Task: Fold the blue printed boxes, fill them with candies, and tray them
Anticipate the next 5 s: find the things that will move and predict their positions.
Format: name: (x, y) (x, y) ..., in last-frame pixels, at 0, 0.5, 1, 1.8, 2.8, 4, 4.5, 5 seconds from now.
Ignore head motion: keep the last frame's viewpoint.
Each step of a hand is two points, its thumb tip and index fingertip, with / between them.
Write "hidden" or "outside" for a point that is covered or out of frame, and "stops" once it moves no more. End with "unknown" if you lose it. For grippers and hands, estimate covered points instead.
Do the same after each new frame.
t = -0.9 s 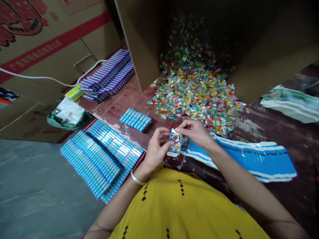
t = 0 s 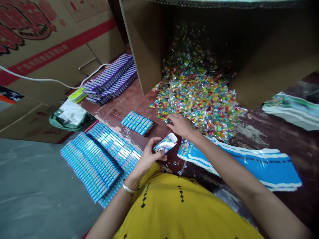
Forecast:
blue printed candy box: (166, 143) (161, 140) (167, 138) (172, 144) (169, 144) (151, 129) stops
blue printed candy box: (186, 148) (186, 148) (186, 148) hidden hidden (188, 145) (182, 139) (174, 139)
clear-wrapped candy packet: (167, 120) (172, 113) (168, 128) hidden hidden hidden hidden hidden
left hand: (166, 151)/(162, 141) (161, 144)/(162, 141) (168, 143)/(168, 139) (174, 146)/(170, 135) (171, 145)/(167, 134) (183, 155)/(177, 140) (187, 147)/(182, 133) (176, 141)/(178, 138)
right hand: (169, 125)/(167, 120) (173, 114)/(171, 112) (173, 127)/(170, 128) (174, 136)/(174, 136) (170, 154)/(169, 134) (189, 131)/(189, 132) (187, 132)/(183, 129) (181, 139)/(183, 134)

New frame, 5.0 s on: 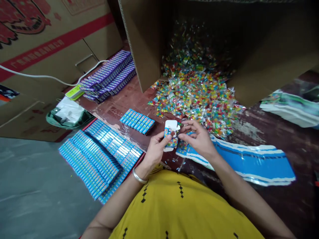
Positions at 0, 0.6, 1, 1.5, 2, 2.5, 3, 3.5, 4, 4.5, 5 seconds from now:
blue printed candy box: (171, 135) (174, 140) (174, 144) (174, 144) (172, 148) (161, 136) (170, 135) (170, 135) (173, 141) (173, 142) (169, 140)
clear-wrapped candy packet: hidden hidden hidden hidden hidden (173, 115) (172, 124) hidden hidden hidden hidden
left hand: (174, 138)/(176, 135) (173, 141)/(171, 130) (173, 142)/(169, 133) (173, 144)/(168, 134) (171, 144)/(169, 137) (162, 141)/(160, 135) (171, 142)/(169, 136) (172, 139)/(166, 126) (173, 140)/(166, 130) (173, 142)/(169, 128) (169, 139)/(165, 132)
right hand: (179, 136)/(181, 131) (176, 135)/(175, 129) (176, 133)/(179, 131) (175, 132)/(178, 134) (177, 134)/(176, 137) (173, 121)/(172, 119) (176, 121)/(176, 124) (174, 133)/(172, 126) (173, 131)/(177, 130) (173, 130)/(177, 132) (169, 150)/(169, 129)

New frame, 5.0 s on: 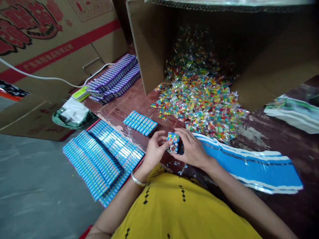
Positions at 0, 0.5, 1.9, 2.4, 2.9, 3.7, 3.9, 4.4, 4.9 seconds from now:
blue printed candy box: (173, 143) (156, 128) stops
blue printed candy box: (187, 147) (187, 147) (178, 147) (177, 140) (180, 146) (179, 148) (179, 149) (177, 151) (175, 139)
clear-wrapped candy packet: hidden hidden hidden hidden hidden hidden hidden (192, 124) (199, 117)
left hand: (173, 142)/(168, 134) (160, 132)/(155, 127) (183, 147)/(186, 146) (179, 142)/(173, 132) (179, 147)/(178, 137) (177, 147)/(174, 136) (176, 147)/(175, 134) (174, 146)/(168, 143) (175, 147)/(174, 139)
right hand: (172, 153)/(172, 132) (196, 132)/(195, 131) (182, 148)/(184, 145) (181, 137)/(183, 140) (181, 137)/(182, 139) (179, 134)/(183, 138) (180, 137)/(181, 140) (191, 129)/(192, 123) (201, 114)/(202, 117)

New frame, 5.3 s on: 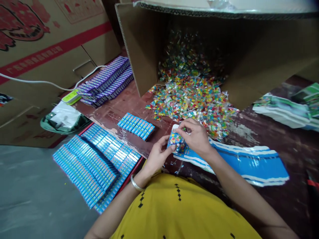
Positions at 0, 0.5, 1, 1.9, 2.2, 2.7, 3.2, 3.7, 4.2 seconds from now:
blue printed candy box: (175, 139) (172, 139) (172, 145) (167, 144) (166, 144) (154, 130) (153, 133) stops
blue printed candy box: (182, 144) (182, 144) (182, 144) (182, 144) (182, 144) (182, 144) (183, 144) (174, 141) (171, 139)
left hand: (176, 147)/(176, 138) (172, 144)/(166, 130) (173, 146)/(166, 136) (170, 146)/(167, 135) (167, 143)/(163, 135) (161, 138)/(157, 129) (180, 155)/(174, 138) (179, 147)/(180, 135) (173, 142)/(173, 137)
right hand: (178, 128)/(179, 131) (175, 137)/(174, 133) (175, 135)/(177, 134) (171, 150)/(169, 136) (168, 155)/(166, 132) (189, 132)/(187, 128) (184, 131)/(184, 132) (179, 141)/(176, 135) (177, 139)/(179, 137)

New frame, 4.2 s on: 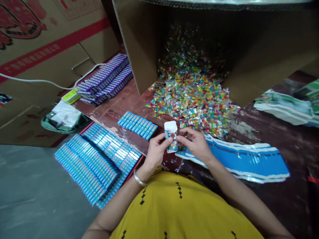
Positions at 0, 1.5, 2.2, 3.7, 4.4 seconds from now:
blue printed candy box: (171, 137) (175, 145) (177, 151) (170, 133) (173, 141)
left hand: (173, 139)/(174, 135) (174, 144)/(168, 134) (176, 147)/(170, 141) (171, 139)/(166, 129) (174, 141)/(166, 131)
right hand: (177, 136)/(179, 134) (174, 132)/(179, 133) (181, 133)/(181, 134) (174, 125)/(171, 126) (173, 131)/(175, 126)

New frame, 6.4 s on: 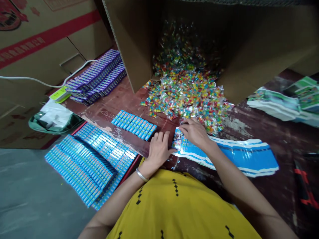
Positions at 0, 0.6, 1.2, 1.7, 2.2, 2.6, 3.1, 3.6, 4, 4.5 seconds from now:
blue printed candy box: (179, 141) (175, 139) (170, 137) (174, 140) (174, 145) (174, 145) (174, 146) (170, 133) (174, 134) (170, 132)
clear-wrapped candy packet: hidden hidden hidden hidden hidden hidden hidden (186, 111) (180, 115) hidden
left hand: (176, 151)/(170, 132) (181, 144)/(178, 131) (172, 138)/(172, 137) (172, 140)/(170, 129) (172, 142)/(166, 134) (172, 144)/(169, 133) (172, 143)/(169, 136) (171, 141)/(169, 131) (174, 140)/(174, 135) (173, 139)/(165, 125)
right hand: (181, 128)/(180, 130) (181, 132)/(175, 129) (174, 138)/(178, 136) (176, 135)/(174, 127) (174, 132)/(178, 132) (172, 132)/(177, 134) (182, 129)/(181, 130) (184, 114)/(187, 109) (186, 111)/(188, 113) (177, 128)/(173, 122)

